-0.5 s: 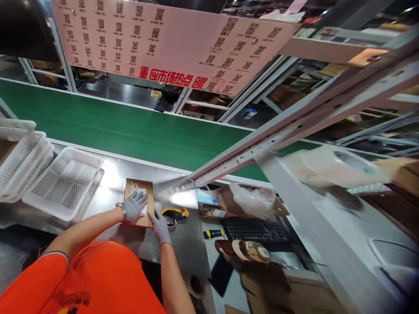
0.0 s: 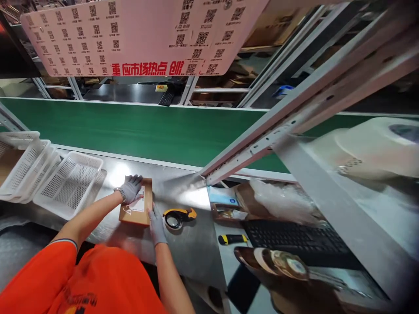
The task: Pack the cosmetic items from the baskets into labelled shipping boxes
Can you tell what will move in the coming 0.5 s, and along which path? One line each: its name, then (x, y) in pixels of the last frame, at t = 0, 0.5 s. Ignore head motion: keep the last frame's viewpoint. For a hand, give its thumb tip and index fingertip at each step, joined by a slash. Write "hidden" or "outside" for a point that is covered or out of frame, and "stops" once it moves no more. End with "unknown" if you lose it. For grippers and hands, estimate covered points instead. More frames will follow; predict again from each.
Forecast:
left hand: (142, 197)/(143, 182) (130, 241)/(133, 217)

